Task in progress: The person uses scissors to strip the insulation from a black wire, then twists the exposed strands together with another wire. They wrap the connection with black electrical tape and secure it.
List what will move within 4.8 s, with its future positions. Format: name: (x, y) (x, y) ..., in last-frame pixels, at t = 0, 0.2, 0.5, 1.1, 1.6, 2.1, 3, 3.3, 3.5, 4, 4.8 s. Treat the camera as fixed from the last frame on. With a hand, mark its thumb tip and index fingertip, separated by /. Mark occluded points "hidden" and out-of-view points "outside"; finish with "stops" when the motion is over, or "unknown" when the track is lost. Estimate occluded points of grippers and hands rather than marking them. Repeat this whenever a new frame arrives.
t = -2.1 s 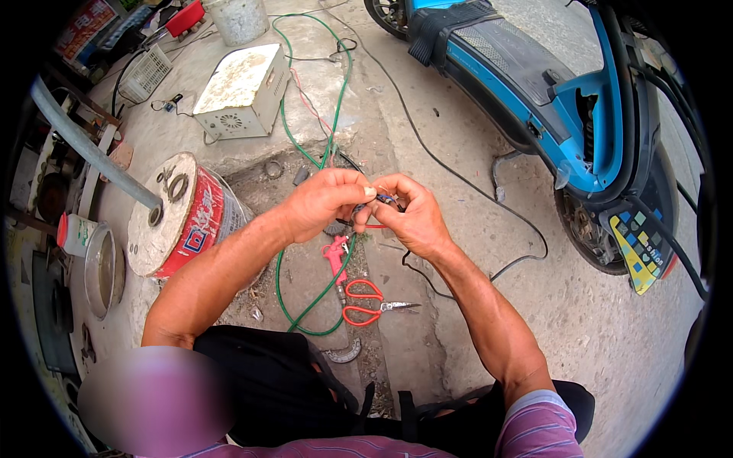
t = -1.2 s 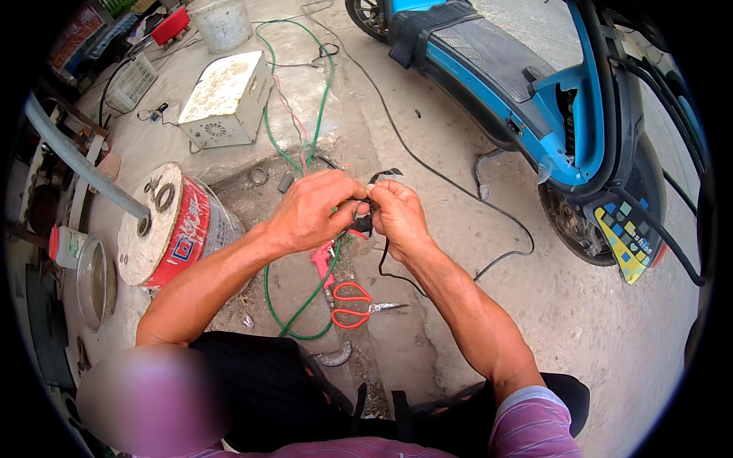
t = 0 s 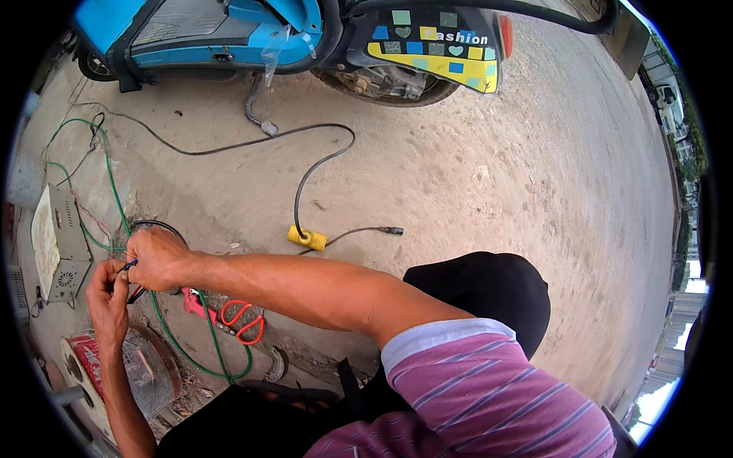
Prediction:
bundle of black and red wires with connector: (132, 273) (133, 265) (147, 274) (144, 270) (146, 268) (166, 270) (170, 270) (167, 268) (170, 266) (170, 267) (175, 271)
left hand: (120, 272)/(124, 270) (123, 265)/(126, 263) (135, 261)/(137, 262) (133, 259)/(135, 258) (135, 262)/(137, 262) (143, 267)/(142, 270) (148, 264)/(148, 265) (147, 257)/(148, 258) (148, 260)/(150, 260) (149, 259)/(151, 259) (155, 266)/(157, 263)
right hand: (132, 276)/(141, 269) (134, 267)/(143, 265) (145, 275)/(152, 276) (145, 270)/(152, 271) (151, 270)/(157, 270) (219, 258)/(213, 234) (414, 90)/(435, 86) (411, 92)/(430, 91) (412, 92)/(429, 92) (416, 93)/(435, 87) (385, 122)/(388, 133)

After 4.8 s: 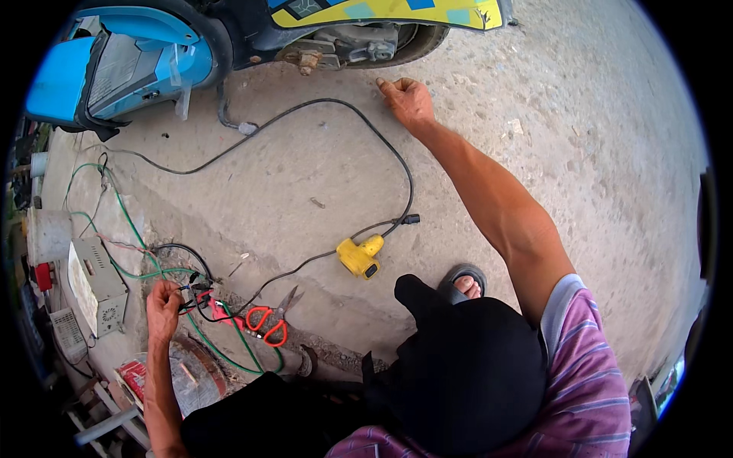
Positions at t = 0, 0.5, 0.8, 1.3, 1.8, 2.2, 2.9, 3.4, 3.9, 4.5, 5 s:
bundle of black and red wires with connector: (195, 293) (196, 291) (180, 309) (180, 321) (165, 319) (156, 307) (154, 315) (155, 303) (172, 303) (170, 310) (167, 313)
left hand: (175, 294)/(176, 290) (182, 296)/(182, 294) (167, 307)/(167, 302) (164, 316)/(166, 311) (154, 318)/(150, 305) (159, 323)/(149, 315) (127, 313)/(140, 311) (141, 316)/(139, 301) (165, 311)/(161, 305) (160, 313)/(152, 311) (146, 308)/(142, 320)
right hand: (378, 84)/(387, 96) (322, 171)/(331, 173) (177, 280)/(181, 262) (177, 313)/(182, 307) (156, 313)/(164, 312) (147, 298)/(153, 295) (153, 311)/(163, 303) (149, 296)/(163, 297) (158, 300)/(164, 296) (146, 299)/(160, 309) (151, 290)/(159, 305)

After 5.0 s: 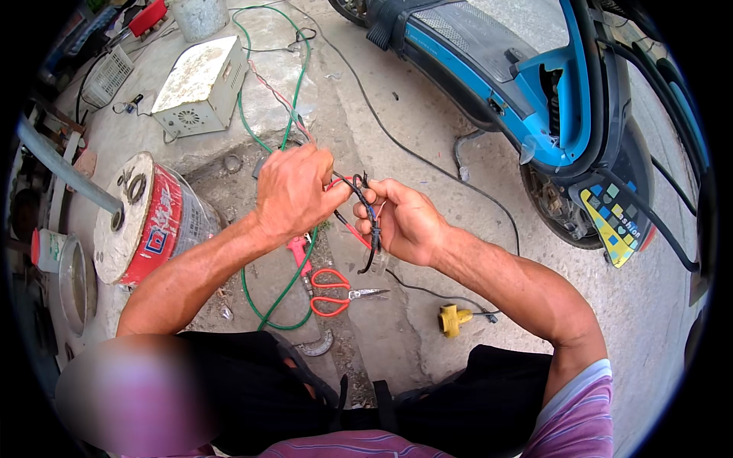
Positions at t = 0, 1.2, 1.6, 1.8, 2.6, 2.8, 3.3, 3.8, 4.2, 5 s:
bundle of black and red wires with connector: (363, 212) (358, 220) (345, 246) (343, 257) (336, 243) (336, 237) (347, 223) (362, 224) stops
left hand: (341, 182)/(318, 181) (342, 200)/(335, 203) (324, 232)/(316, 236) (317, 245)/(310, 248) (321, 244)/(314, 242) (328, 220)/(320, 227) (335, 211)/(337, 208) (348, 214)/(348, 209) (345, 215)/(341, 215) (348, 212)/(349, 205)
right hand: (373, 183)/(374, 201) (358, 195)/(359, 205) (335, 222)/(335, 233) (329, 238)/(332, 247) (332, 248)/(336, 246) (339, 240)/(344, 234) (353, 220)/(358, 217) (359, 216)/(359, 214) (359, 219)/(358, 216) (366, 208)/(364, 206)

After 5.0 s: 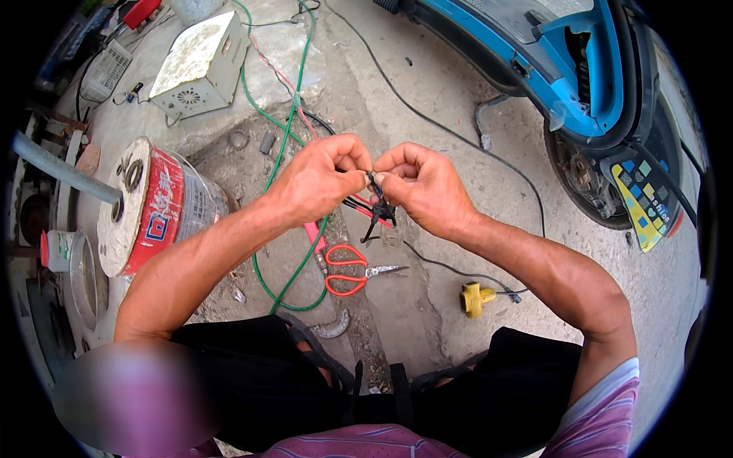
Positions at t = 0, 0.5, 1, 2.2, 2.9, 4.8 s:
bundle of black and red wires with connector: (374, 198) (374, 193) (373, 192) (385, 184) (386, 176) (378, 149)
left hand: (360, 183)/(361, 175) (365, 181)/(358, 169) (363, 180)/(359, 174) (369, 173)/(368, 162) (373, 163)/(368, 157) (361, 122)/(363, 123)
right hand: (381, 178)/(378, 176) (378, 184)/(381, 183) (382, 183)/(386, 179) (389, 160)/(401, 165) (395, 153)/(396, 159) (396, 156)/(386, 150)

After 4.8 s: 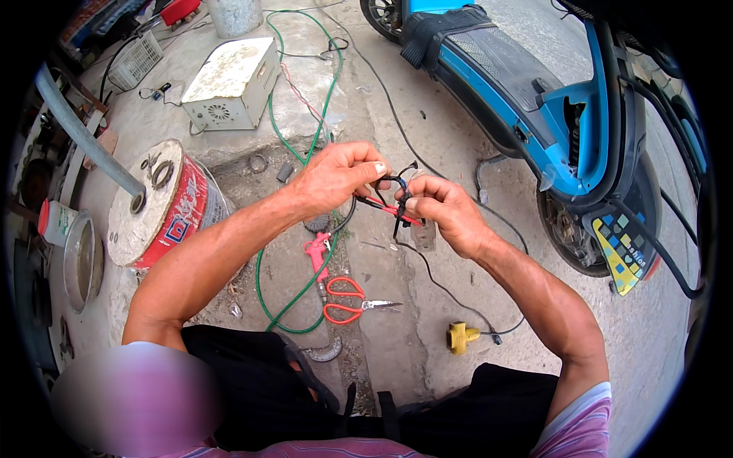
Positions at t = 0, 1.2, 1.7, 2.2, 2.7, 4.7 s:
bundle of black and red wires with connector: (395, 196) (392, 194) (399, 195) (410, 185) (413, 192) (402, 192)
left hand: (385, 172)/(385, 172) (384, 176)/(386, 190) (386, 176)/(386, 193) (360, 152)/(364, 167) (378, 179)/(382, 197) (383, 179)/(390, 177)
right hand: (409, 204)/(401, 198) (406, 198)/(403, 178) (402, 208)/(406, 187) (426, 196)/(429, 177) (425, 188)/(426, 173) (407, 184)/(403, 190)

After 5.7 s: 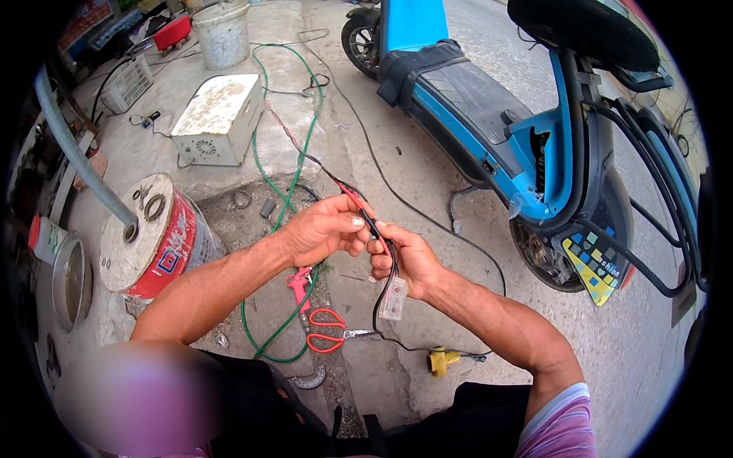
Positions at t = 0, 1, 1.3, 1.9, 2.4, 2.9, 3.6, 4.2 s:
bundle of black and red wires with connector: (373, 229) (374, 232) (370, 230) (370, 235) (371, 243) (375, 247) (372, 255) (370, 246)
left hand: (358, 219)/(369, 213) (355, 238)/(350, 243) (353, 230)/(350, 232) (347, 222)/(346, 215) (355, 234)/(363, 229) (357, 239)/(354, 233) (351, 259)/(357, 244) (350, 235)/(353, 220)
right hand: (379, 222)/(375, 235) (378, 239)/(389, 233) (372, 240)/(377, 236) (375, 244)/(380, 242) (375, 241)/(377, 240) (369, 257)/(373, 253) (366, 251)/(372, 250) (378, 241)/(369, 240)

